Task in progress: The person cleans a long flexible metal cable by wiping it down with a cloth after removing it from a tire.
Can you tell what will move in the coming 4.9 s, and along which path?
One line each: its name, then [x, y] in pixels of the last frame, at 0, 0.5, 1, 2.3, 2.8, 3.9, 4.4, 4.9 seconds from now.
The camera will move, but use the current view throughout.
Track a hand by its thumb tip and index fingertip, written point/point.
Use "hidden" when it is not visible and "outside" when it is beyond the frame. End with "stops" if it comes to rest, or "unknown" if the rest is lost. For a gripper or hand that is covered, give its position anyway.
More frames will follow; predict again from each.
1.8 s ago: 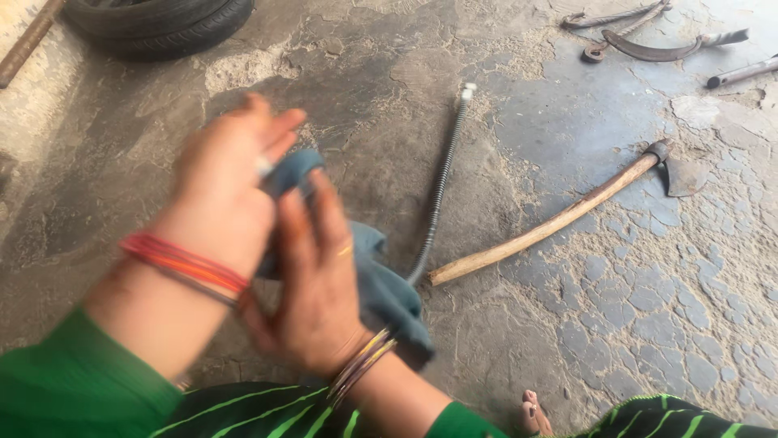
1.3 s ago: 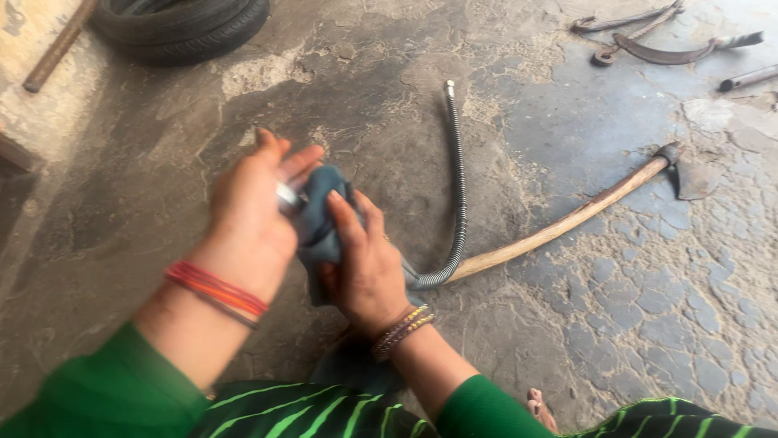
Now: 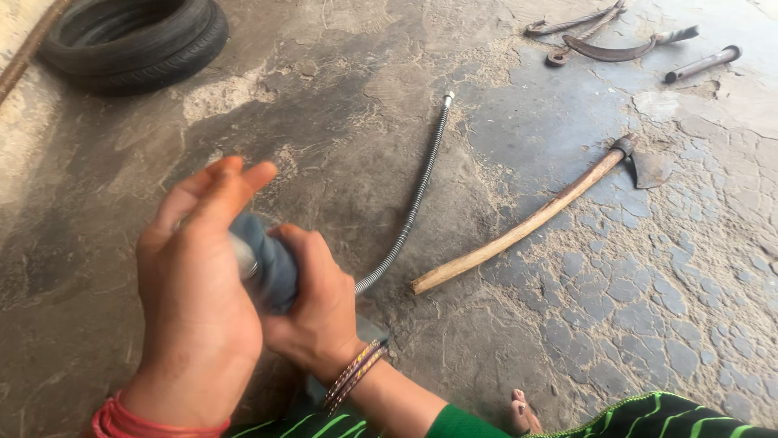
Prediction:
long flexible ribbed metal cable: [379, 270] [386, 278] [394, 266] [386, 296] [357, 323] [369, 283] [356, 298] [344, 323]
blue-grey cloth: [272, 268] [280, 258] [328, 292] [267, 250] [184, 330] [321, 328] [298, 322] [194, 286]
left hand: [221, 178]/[232, 167] [252, 182]/[252, 170] [243, 191]/[241, 180] [187, 165]/[211, 181] [103, 230]/[132, 240] [161, 225]/[183, 236] [158, 188]/[173, 208] [130, 199]/[137, 233]
right hand: [247, 296]/[276, 228] [258, 277]/[288, 217] [335, 318]/[337, 258] [256, 313]/[287, 215] [189, 324]/[174, 273] [318, 347]/[312, 292] [296, 345]/[305, 286] [193, 338]/[211, 254]

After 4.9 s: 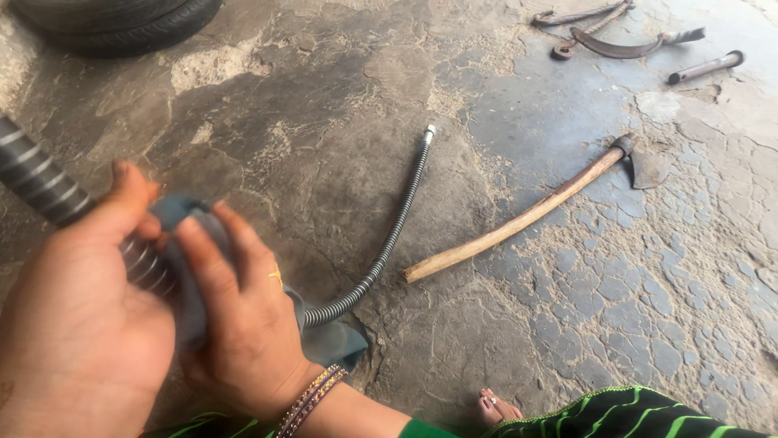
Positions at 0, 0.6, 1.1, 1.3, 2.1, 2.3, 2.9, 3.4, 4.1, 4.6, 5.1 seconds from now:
long flexible ribbed metal cable: [345, 304] [364, 291] [382, 273] [385, 264] [402, 252] [417, 248] [262, 232] [390, 253] [379, 229] [243, 205] [323, 192]
blue-grey cloth: [190, 262] [282, 312] [302, 297] [293, 273] [254, 232] [297, 243] [315, 241] [226, 204] [233, 216] [293, 204] [385, 203]
left hand: [118, 165]/[126, 202] [149, 179]/[153, 202] [158, 126]/[154, 142] [164, 107]/[162, 106] [151, 151]/[167, 168] [152, 153]/[160, 159] [150, 141]/[157, 153] [145, 143]/[167, 153] [202, 205]/[223, 203] [224, 230]/[197, 192] [304, 231]/[272, 170]
right hand: [187, 316]/[209, 228] [290, 339]/[288, 280] [300, 315]/[304, 263] [284, 296]/[297, 236] [270, 253]/[263, 192] [305, 263]/[304, 207] [316, 272]/[331, 211] [230, 246]/[240, 164] [247, 245]/[234, 195] [301, 228]/[294, 166] [390, 211]/[404, 159]

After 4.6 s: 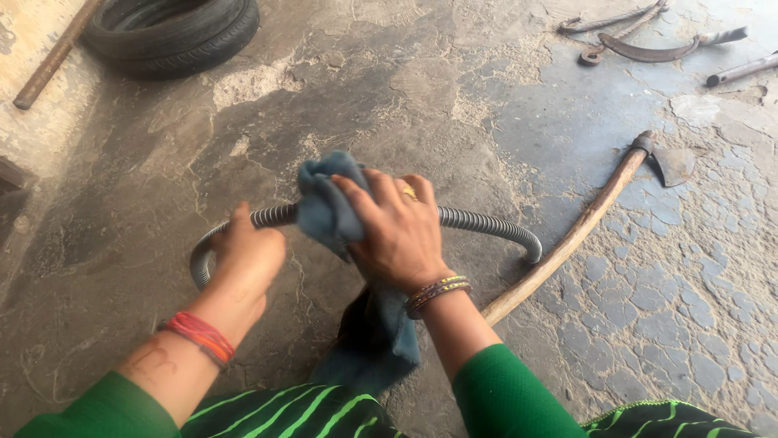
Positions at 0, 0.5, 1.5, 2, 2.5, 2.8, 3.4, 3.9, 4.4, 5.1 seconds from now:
long flexible ribbed metal cable: [284, 214] [357, 203] [380, 222] [322, 197] [302, 209] [295, 212] [283, 205] [227, 190] [289, 188] [322, 207]
blue-grey cloth: [331, 212] [415, 212] [444, 233] [372, 201] [349, 212] [320, 181] [315, 203] [322, 187] [320, 198] [396, 233]
left hand: [266, 239]/[243, 205] [339, 239]/[310, 183] [358, 240]/[344, 217] [309, 208]/[316, 196] [305, 220]/[297, 208] [299, 215]/[292, 214] [297, 219]/[293, 201] [299, 204]/[304, 158] [281, 199]/[293, 176] [296, 211]/[302, 205]
right hand: [337, 234]/[333, 177] [420, 220]/[434, 170] [468, 218]/[481, 195] [396, 174]/[404, 177] [360, 202]/[383, 192] [314, 234]/[320, 173] [345, 230]/[326, 192] [333, 223]/[331, 164] [346, 211]/[318, 166] [405, 244]/[406, 202]

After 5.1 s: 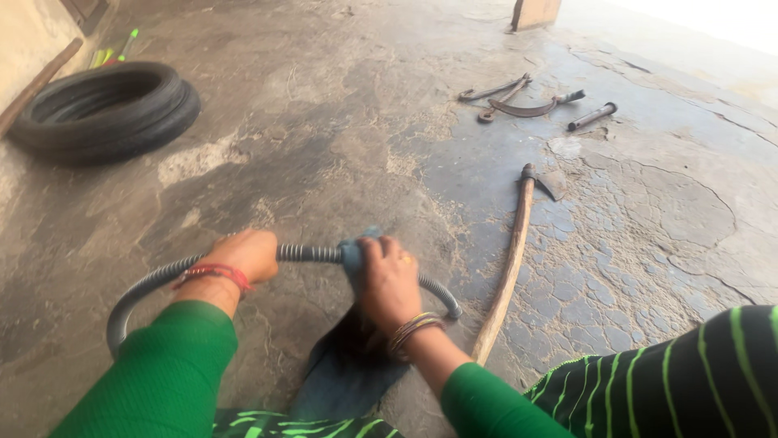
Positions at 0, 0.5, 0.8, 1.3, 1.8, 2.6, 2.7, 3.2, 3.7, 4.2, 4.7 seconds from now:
long flexible ribbed metal cable: [287, 253] [228, 268] [225, 280] [206, 283] [206, 275] [208, 272] [188, 278] [174, 286] [165, 286] stops
blue-grey cloth: [355, 268] [377, 276] [386, 295] [352, 344] [366, 341] [353, 342] [346, 346] [338, 351] [354, 367] [337, 363] [347, 356]
left hand: [264, 260]/[268, 255] [305, 271]/[299, 270] [288, 283]/[289, 280] [284, 286]/[284, 281] [296, 286]/[287, 279] [311, 289]/[308, 276] [303, 295]/[309, 286] [295, 316]/[294, 304] [298, 316]/[293, 304] [278, 308]/[282, 305] [291, 316]/[286, 304]
right hand: [364, 276]/[360, 240] [317, 297]/[313, 238] [316, 293]/[311, 250] [318, 299]/[309, 261] [378, 287]/[375, 261] [352, 298]/[356, 271] [335, 310]/[340, 280] [342, 325]/[339, 292] [369, 327]/[364, 298] [325, 319]/[321, 279] [362, 329]/[362, 293]

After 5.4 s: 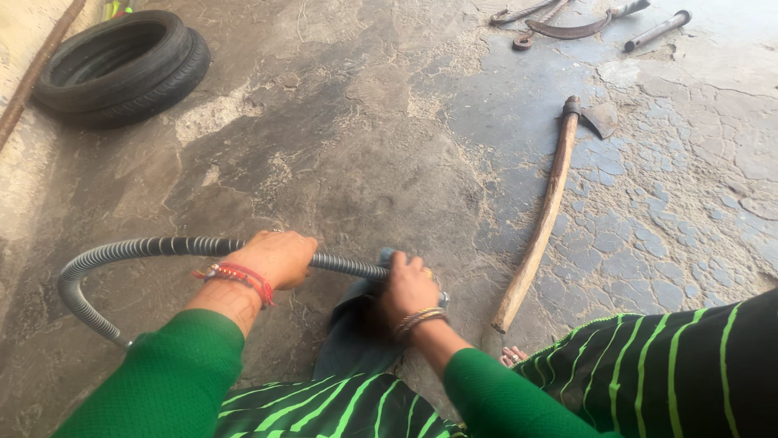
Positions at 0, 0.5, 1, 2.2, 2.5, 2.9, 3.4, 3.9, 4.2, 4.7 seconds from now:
long flexible ribbed metal cable: [177, 246] [186, 240] [171, 247] [176, 246] [158, 248] [288, 312] [271, 328] [270, 286] [262, 281] outside
blue-grey cloth: [362, 316] [367, 290] [338, 278] [370, 304] [365, 299] [352, 243] [351, 181] [305, 147] [239, 109] [180, 66]
left hand: [301, 268]/[303, 260] [297, 261]/[297, 257] [295, 264]/[300, 259] [315, 271]/[304, 256] [334, 270]/[323, 255] [332, 277]/[326, 284] [328, 245]/[320, 218] [276, 179]/[249, 153] [271, 177]/[268, 193] [257, 135]/[272, 114]
right hand: [390, 286]/[397, 263] [312, 286]/[320, 217] [346, 276]/[337, 238] [402, 284]/[406, 258] [389, 280]/[389, 256] [363, 247]/[354, 219] [361, 214]/[369, 172] [318, 149]/[303, 144] [255, 92]/[247, 89] [159, 5]/outside

